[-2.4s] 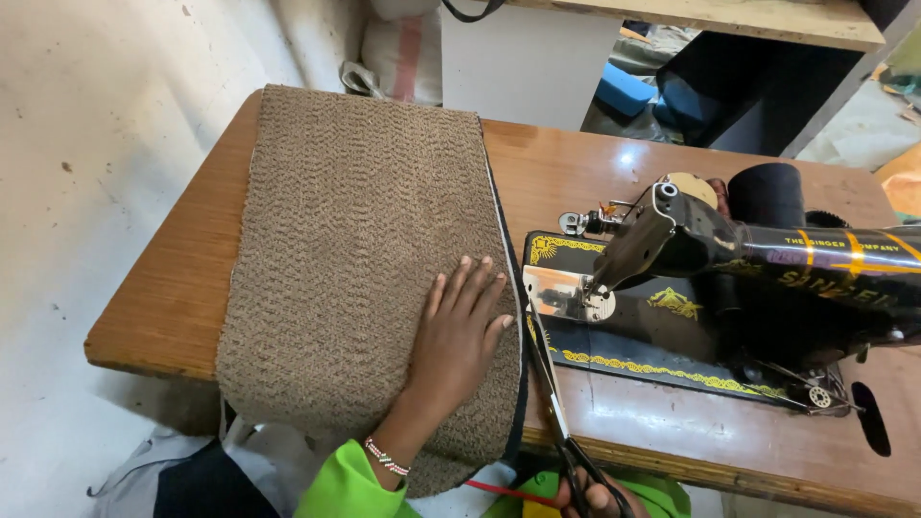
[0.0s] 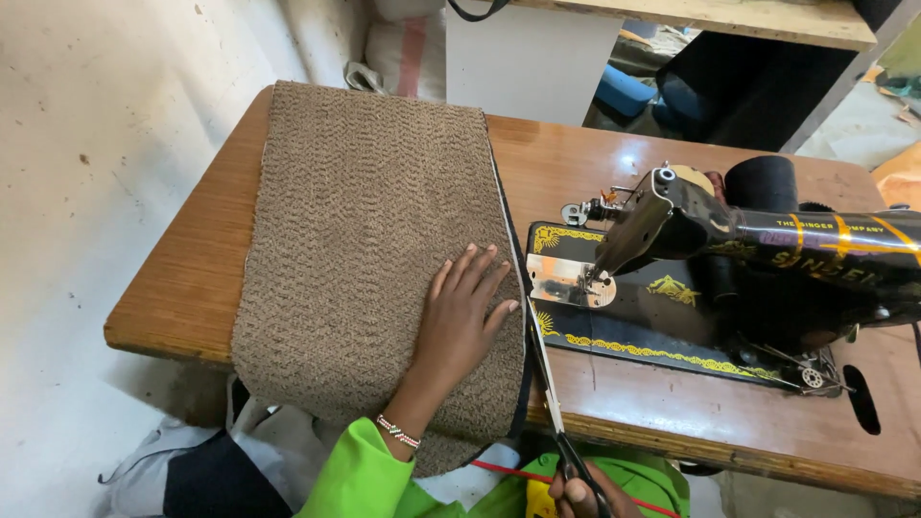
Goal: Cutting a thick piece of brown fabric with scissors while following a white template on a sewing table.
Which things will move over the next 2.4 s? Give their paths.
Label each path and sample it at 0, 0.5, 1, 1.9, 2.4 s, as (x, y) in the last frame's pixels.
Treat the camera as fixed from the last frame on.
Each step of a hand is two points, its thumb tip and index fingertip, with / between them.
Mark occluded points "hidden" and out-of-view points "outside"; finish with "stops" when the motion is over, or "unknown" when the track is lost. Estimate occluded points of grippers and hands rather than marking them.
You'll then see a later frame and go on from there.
black-handled scissors: (557, 426) (548, 414) (530, 442) hidden hidden
left hand: (513, 304)/(508, 264) (515, 305)/(506, 264) (506, 338)/(506, 290) (513, 355)/(505, 299) (508, 348)/(505, 297)
right hand: (561, 473)/(549, 489) (563, 448)/(547, 474) (541, 484)/(509, 497) unknown

